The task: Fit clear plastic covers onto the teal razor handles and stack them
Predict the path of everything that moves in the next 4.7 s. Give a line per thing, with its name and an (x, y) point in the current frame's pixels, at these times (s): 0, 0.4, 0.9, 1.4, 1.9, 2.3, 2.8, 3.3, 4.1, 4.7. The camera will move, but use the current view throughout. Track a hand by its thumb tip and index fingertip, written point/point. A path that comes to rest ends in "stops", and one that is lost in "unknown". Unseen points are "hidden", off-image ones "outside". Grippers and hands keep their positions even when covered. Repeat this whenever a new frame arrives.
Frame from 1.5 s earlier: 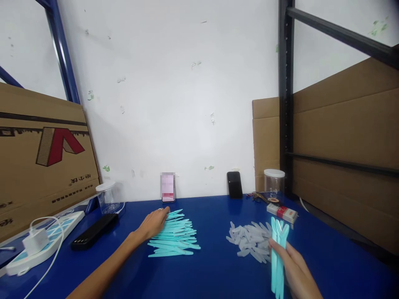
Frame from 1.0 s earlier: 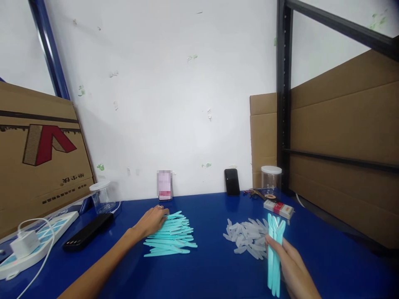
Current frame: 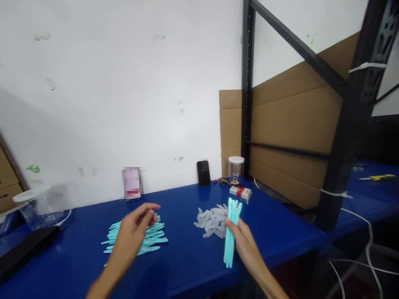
small bunch of teal razors: (231, 231) (200, 232) (185, 231) (182, 233) (183, 230) (184, 229) (183, 228) (145, 212) hidden hidden
left hand: (157, 211)/(162, 211) (200, 233)/(206, 248) (188, 233)/(193, 244) (180, 231)/(188, 243) (184, 231)/(187, 243) (188, 233)/(190, 235) (187, 232)/(188, 234) (141, 218)/(145, 221) (126, 224)/(133, 220) (179, 224)/(180, 229)
right hand: (225, 218)/(221, 219) (193, 224)/(195, 235) (180, 228)/(187, 233) (178, 228)/(183, 235) (218, 224)/(220, 235) (183, 230)/(189, 238) (181, 230)/(187, 236) (203, 237)/(206, 247) (202, 238)/(208, 251) (213, 220)/(215, 226)

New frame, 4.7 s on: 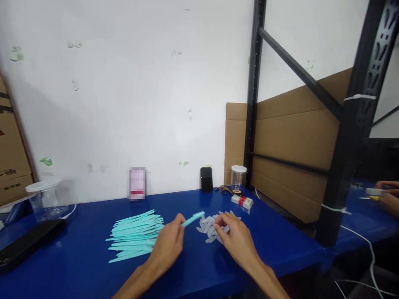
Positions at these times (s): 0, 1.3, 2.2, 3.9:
pile of teal razors: (136, 235) (132, 243) (138, 233) (138, 233)
teal razor handle: (186, 223) hidden (97, 220) hidden
right hand: (220, 224)/(221, 231) (159, 207)/(161, 205) (171, 266)/(165, 263) (232, 237)/(229, 239)

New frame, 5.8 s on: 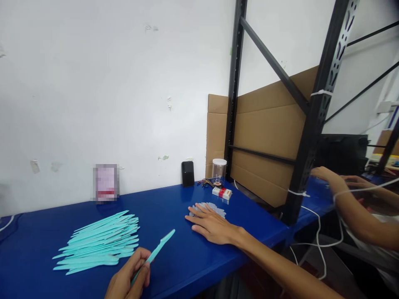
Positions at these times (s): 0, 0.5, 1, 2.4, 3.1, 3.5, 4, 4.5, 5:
teal razor handle: hidden (153, 255) (157, 253) (171, 245) (172, 247) (171, 251) (166, 244) (171, 206) (170, 203)
clear plastic cover: hidden hidden hidden (193, 231) (186, 238) (181, 245) (179, 238) (182, 200) (174, 200)
right hand: (195, 228)/(185, 217) (205, 196)/(201, 199) (220, 221)/(218, 224) (194, 230)/(194, 229) (193, 234)/(193, 236) (188, 242)/(191, 245) (202, 226)/(203, 234) (224, 210)/(223, 218) (226, 211)/(226, 215)

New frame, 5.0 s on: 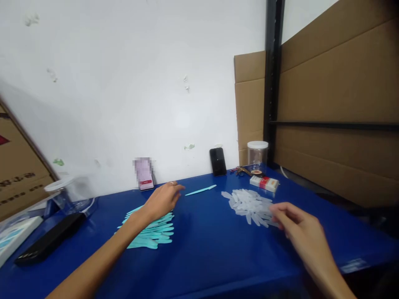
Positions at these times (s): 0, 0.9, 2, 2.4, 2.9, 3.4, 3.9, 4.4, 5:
pile of teal razors: (150, 229) (148, 227) (123, 241) (123, 239) (123, 233) stops
pile of clear plastic covers: (251, 206) (251, 206) (251, 206) (251, 206) (251, 206) (245, 203) (238, 207) (226, 208) (226, 208)
teal razor handle: (200, 191) (200, 191) (200, 191) (197, 193) (185, 195) stops
left hand: (179, 193)/(186, 188) (130, 215)/(133, 208) (100, 243)/(116, 216) (117, 266)/(134, 227) (129, 245)/(139, 218) (238, 209)/(229, 187) (235, 204)/(231, 192) (150, 232)/(161, 225) (129, 273)/(135, 274)
right hand: (271, 207)/(270, 212) (166, 204)/(172, 197) (155, 198)/(159, 191) (194, 188)/(195, 182) (197, 187)/(196, 182) (254, 195)/(255, 187) (230, 196)/(232, 189) (251, 182)/(246, 181) (260, 224)/(258, 226)

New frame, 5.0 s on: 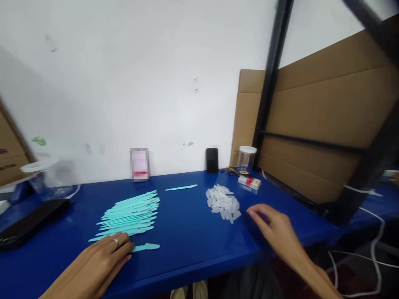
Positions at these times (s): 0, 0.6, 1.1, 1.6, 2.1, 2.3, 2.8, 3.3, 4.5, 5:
teal razor handle: (133, 249) (198, 214) (197, 219) (198, 218) (200, 220) (200, 220) (201, 220) (199, 218) (201, 222) (183, 201)
clear plastic cover: hidden hidden (231, 203) (232, 204) (226, 207) (226, 211) (223, 217) (226, 213) (217, 217) (195, 197)
left hand: (133, 254)/(137, 255) (195, 212)/(197, 219) (193, 216)/(196, 224) (197, 219)/(197, 225) (199, 220)/(198, 227) (199, 220)/(199, 226) (198, 219)/(199, 225) (197, 217)/(197, 224) (199, 222)/(200, 227) (184, 200)/(184, 207)
right hand: (250, 211)/(248, 214) (234, 211)/(234, 211) (236, 206)/(235, 209) (231, 201)/(233, 209) (226, 204)/(223, 198) (227, 205)/(226, 204) (223, 205)/(227, 213) (225, 210)/(226, 210) (219, 212)/(221, 219) (236, 205)/(235, 213)

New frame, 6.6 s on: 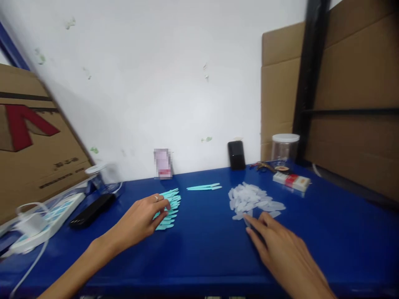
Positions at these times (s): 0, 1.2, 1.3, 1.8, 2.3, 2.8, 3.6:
teal razor handle: hidden hidden (164, 223) (215, 230) stops
clear plastic cover: (247, 223) (266, 229) (265, 228) (244, 220) (242, 227) (242, 227) (235, 232)
right hand: (251, 228)/(243, 217) (276, 230)/(274, 236) (275, 229)/(274, 235) (247, 217)/(248, 219) (242, 225)/(245, 225) (240, 226)/(243, 225) (244, 222)/(247, 228)

